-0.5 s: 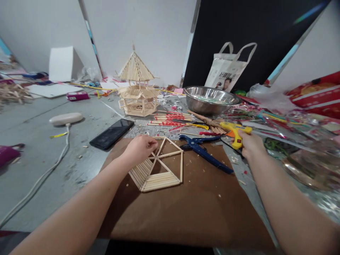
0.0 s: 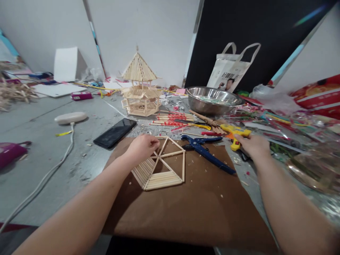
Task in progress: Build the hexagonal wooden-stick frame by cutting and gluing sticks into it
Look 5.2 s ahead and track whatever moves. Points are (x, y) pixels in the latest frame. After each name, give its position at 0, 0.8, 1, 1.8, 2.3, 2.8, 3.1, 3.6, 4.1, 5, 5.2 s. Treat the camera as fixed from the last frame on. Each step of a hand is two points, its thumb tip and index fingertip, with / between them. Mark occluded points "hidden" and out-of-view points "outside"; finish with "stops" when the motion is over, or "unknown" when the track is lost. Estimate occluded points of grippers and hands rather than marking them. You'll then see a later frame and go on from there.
thin wooden stick: (193, 135) (193, 135) (188, 134) (183, 146) (174, 160) (172, 166) (171, 168) (169, 168) stops
left hand: (159, 144)/(158, 147) (157, 140)/(157, 143) (156, 141)/(156, 143) (168, 145)/(168, 149) (170, 163)/(169, 165) (168, 168)/(164, 168) (166, 169)/(163, 169) (163, 169)/(162, 170) (164, 169)/(161, 170) stops
right hand: (235, 135)/(243, 140) (199, 132)/(198, 131) (193, 133)/(191, 133) (193, 140)/(195, 139) (182, 159)/(182, 158) (179, 165)/(177, 166) (177, 167)/(176, 168) (176, 168)/(174, 169) stops

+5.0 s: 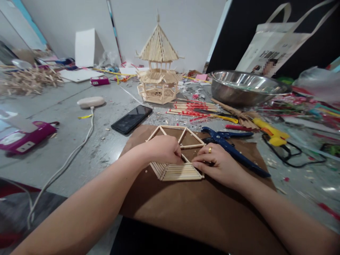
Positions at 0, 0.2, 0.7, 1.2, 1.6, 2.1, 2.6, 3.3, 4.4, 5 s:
blue ratchet cutter: (219, 139) (219, 139) (219, 139) (219, 139) (219, 139) (219, 139) (224, 142) (266, 108) (242, 123) (221, 135)
thin wooden stick: (187, 164) (187, 164) (187, 164) (187, 164) (189, 159) (194, 152) (195, 133) (194, 121) (211, 136) (195, 121)
left hand: (183, 163)/(176, 163) (183, 163)/(176, 163) (183, 163)/(176, 163) (183, 163)/(176, 163) (188, 159)/(183, 160) (191, 154)/(187, 156) (189, 135)/(183, 143) (187, 126)/(182, 135) (208, 141)/(203, 151) (191, 126)/(184, 137)
right hand: (194, 164)/(192, 164) (194, 164)/(192, 165) (194, 163)/(193, 165) (194, 163)/(194, 165) (196, 160)/(196, 162) (200, 155)/(200, 158) (227, 138)/(232, 142) (247, 126)/(246, 123) (230, 152)/(217, 141) (225, 149)/(221, 128)

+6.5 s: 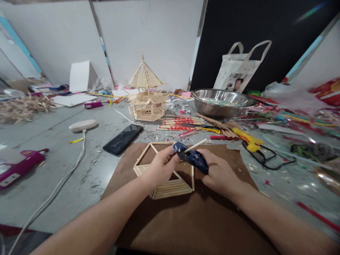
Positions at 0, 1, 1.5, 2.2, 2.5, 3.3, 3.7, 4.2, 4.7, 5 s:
blue ratchet cutter: (193, 157) (172, 137) (196, 137) (199, 147) stops
thin wooden stick: (185, 151) (163, 143) (169, 142) (181, 155) (180, 161) (176, 175) (176, 177) (176, 178) (175, 178) (173, 178)
left hand: (183, 155)/(189, 154) (159, 136)/(158, 144) (167, 145)/(168, 147) (178, 156)/(173, 162) (180, 165)/(174, 171) (177, 176)/(175, 176) (175, 178)/(173, 178) (174, 178)/(171, 179) stops
right hand: (199, 168)/(193, 155) (173, 146)/(177, 148) (192, 143)/(200, 137) (190, 151)/(187, 148) (185, 162)/(183, 165) (181, 173)/(183, 176) (182, 172)/(181, 175) (183, 175)/(181, 178) (185, 175)/(180, 179) (186, 170)/(180, 174)

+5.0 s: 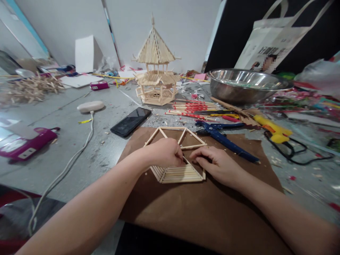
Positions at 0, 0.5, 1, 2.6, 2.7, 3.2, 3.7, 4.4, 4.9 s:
blue ratchet cutter: (215, 133) (215, 133) (215, 133) hidden (252, 109) (242, 117) (270, 117) (211, 141) (210, 141)
thin wooden stick: (183, 165) (183, 164) (183, 164) (189, 127) (186, 128) (193, 131) (192, 129) (191, 135) (191, 135)
left hand: (183, 164)/(179, 166) (183, 164)/(181, 166) (183, 164)/(181, 165) (186, 126)/(186, 126) (185, 123)/(187, 130) (190, 129)/(187, 139) (189, 132)/(187, 138) (190, 139)/(192, 143) (189, 140)/(194, 142)

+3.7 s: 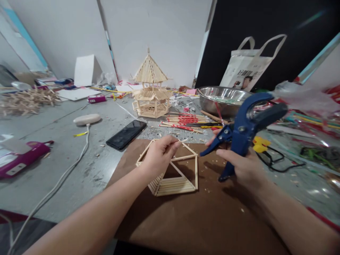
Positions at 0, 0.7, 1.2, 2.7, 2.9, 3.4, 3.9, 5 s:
blue ratchet cutter: (242, 132) (200, 152) (200, 152) (199, 149) (199, 151) (198, 151) (197, 151) (209, 140)
thin wooden stick: (182, 142) (181, 147) (182, 147) (182, 146) (181, 148) (180, 148) (180, 149) (184, 151)
left hand: (180, 145)/(178, 150) (181, 151)/(183, 154) (180, 152)/(185, 153) (182, 151)/(181, 158) (180, 152)/(181, 157) (178, 153)/(182, 157) (176, 154)/(180, 158) (182, 154)/(180, 160)
right hand: (218, 150)/(213, 141) (206, 162)/(198, 145) (207, 164)/(198, 147) (205, 159)/(200, 144) (204, 160)/(199, 145) (204, 161)/(199, 147) (203, 161)/(199, 148) (209, 149)/(212, 143)

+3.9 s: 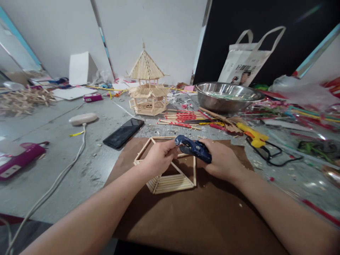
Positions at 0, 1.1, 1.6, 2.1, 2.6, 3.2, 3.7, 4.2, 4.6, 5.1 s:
blue ratchet cutter: (195, 148) (207, 136) (203, 141) (203, 141) (203, 141) (202, 141) (202, 142) (202, 141) (209, 132) (216, 130)
thin wooden stick: (178, 146) (182, 148) (176, 169) (175, 173) (175, 173) (175, 172) (175, 173) (177, 166) (178, 150) (178, 145)
left hand: (174, 151)/(178, 155) (180, 151)/(178, 158) (175, 170)/(174, 173) (176, 172)/(173, 174) (175, 173)/(174, 173) (175, 172)/(175, 173) (175, 172)/(175, 173) (173, 166)/(180, 165) (175, 153)/(177, 154) (177, 149)/(177, 152)
right hand: (201, 158)/(197, 145) (207, 146)/(210, 139) (202, 149)/(209, 141) (202, 149)/(209, 142) (202, 150)/(209, 141) (202, 150)/(209, 142) (202, 150)/(208, 142) (203, 149)/(208, 140) (218, 140)/(219, 121) (219, 140)/(220, 118)

